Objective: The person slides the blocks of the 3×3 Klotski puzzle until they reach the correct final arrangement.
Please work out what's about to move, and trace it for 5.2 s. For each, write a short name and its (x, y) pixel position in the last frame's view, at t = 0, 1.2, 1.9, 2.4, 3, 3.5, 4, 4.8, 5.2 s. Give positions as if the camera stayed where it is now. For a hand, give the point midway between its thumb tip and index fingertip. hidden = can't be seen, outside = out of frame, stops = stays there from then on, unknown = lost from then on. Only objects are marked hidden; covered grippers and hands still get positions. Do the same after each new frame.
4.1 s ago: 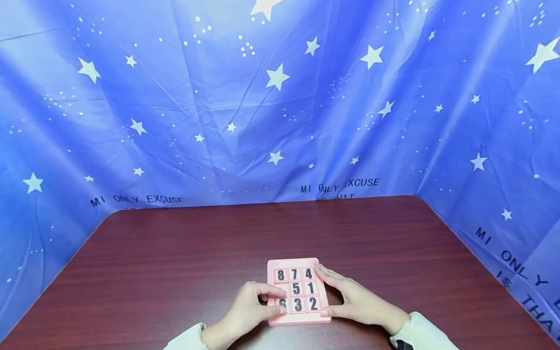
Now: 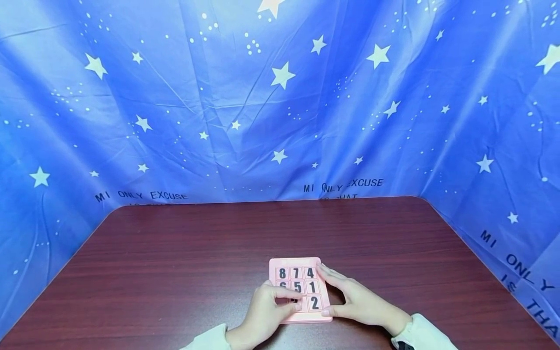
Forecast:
pink number 2 tile: (314, 303) (314, 303) (314, 303) (314, 303) (314, 303) (313, 302) (306, 303) (299, 302) (299, 303)
left hand: (306, 304) (296, 306) (309, 304) (319, 303) (322, 303) (324, 303) (316, 304) (306, 304) (311, 300)

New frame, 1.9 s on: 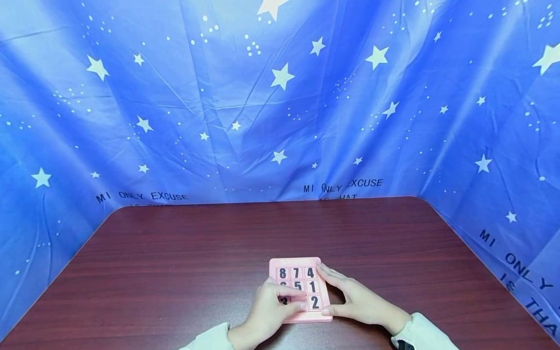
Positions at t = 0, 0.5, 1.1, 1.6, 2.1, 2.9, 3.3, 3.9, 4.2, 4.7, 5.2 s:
pink number 2 tile: (315, 302) (314, 302) (314, 302) (313, 302) (306, 302) (299, 302) stops
left hand: (309, 304) (319, 303) (322, 302) (324, 302) (316, 303) (306, 303) (311, 299) (318, 289) stops

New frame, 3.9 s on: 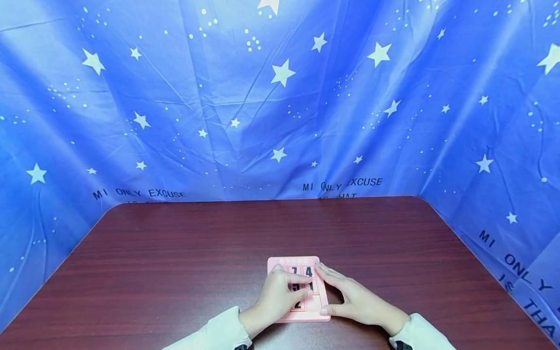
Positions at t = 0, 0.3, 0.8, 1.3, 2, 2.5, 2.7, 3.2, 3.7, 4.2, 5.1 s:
pink number 1 tile: (311, 286) (311, 286) (311, 287) (311, 287) (311, 290) (312, 296) (312, 299) stops
left hand: (316, 289) (316, 289) (316, 293) (317, 290) (316, 291) (314, 298) (313, 299) (316, 302) (314, 290) (312, 272) (312, 274)

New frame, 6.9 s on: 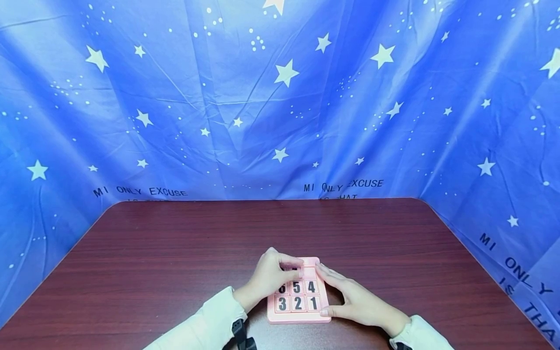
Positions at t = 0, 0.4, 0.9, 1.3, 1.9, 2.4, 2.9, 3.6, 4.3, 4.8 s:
pink number 7 tile: (295, 271) (296, 273) (296, 273) (302, 272) (308, 272) stops
pink number 8 tile: hidden hidden hidden hidden hidden hidden (281, 273) (282, 273) (291, 272) (294, 272)
left hand: (307, 270) (302, 270) (302, 272) (307, 271) (314, 269) (310, 264) (288, 267) (282, 271) (293, 271) (295, 271)

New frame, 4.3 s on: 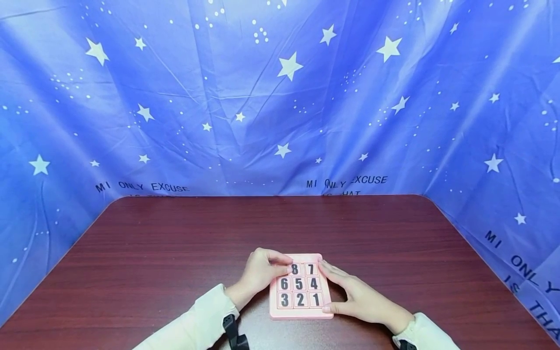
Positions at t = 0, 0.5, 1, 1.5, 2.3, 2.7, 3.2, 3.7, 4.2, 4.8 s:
pink number 6 tile: (284, 284) (284, 284) (284, 284) (285, 284) (284, 278) (284, 270) stops
pink number 3 tile: (284, 300) (284, 300) (284, 300) (284, 300) (284, 300) (284, 300) (284, 300) (285, 300) (284, 290) (284, 285)
left hand: (295, 268) (297, 268) (289, 276) (287, 282) (287, 278) (288, 269) (287, 269) (290, 297) (290, 291) (290, 285)

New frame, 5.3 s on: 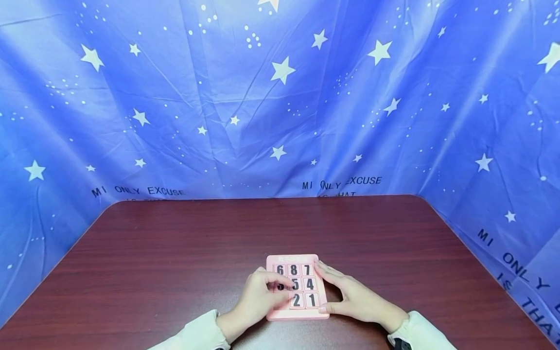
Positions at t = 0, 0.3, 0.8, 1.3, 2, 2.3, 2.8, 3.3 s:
pink number 2 tile: (297, 300) (296, 300) (286, 300) (282, 300) hidden hidden hidden hidden
pink number 1 tile: (312, 299) (312, 299) (312, 299) (312, 299) (312, 299) (312, 300) (311, 301) (300, 301)
left hand: (298, 293) (303, 297) (294, 299) (291, 299) (312, 294) (322, 294) (320, 296) (312, 298)

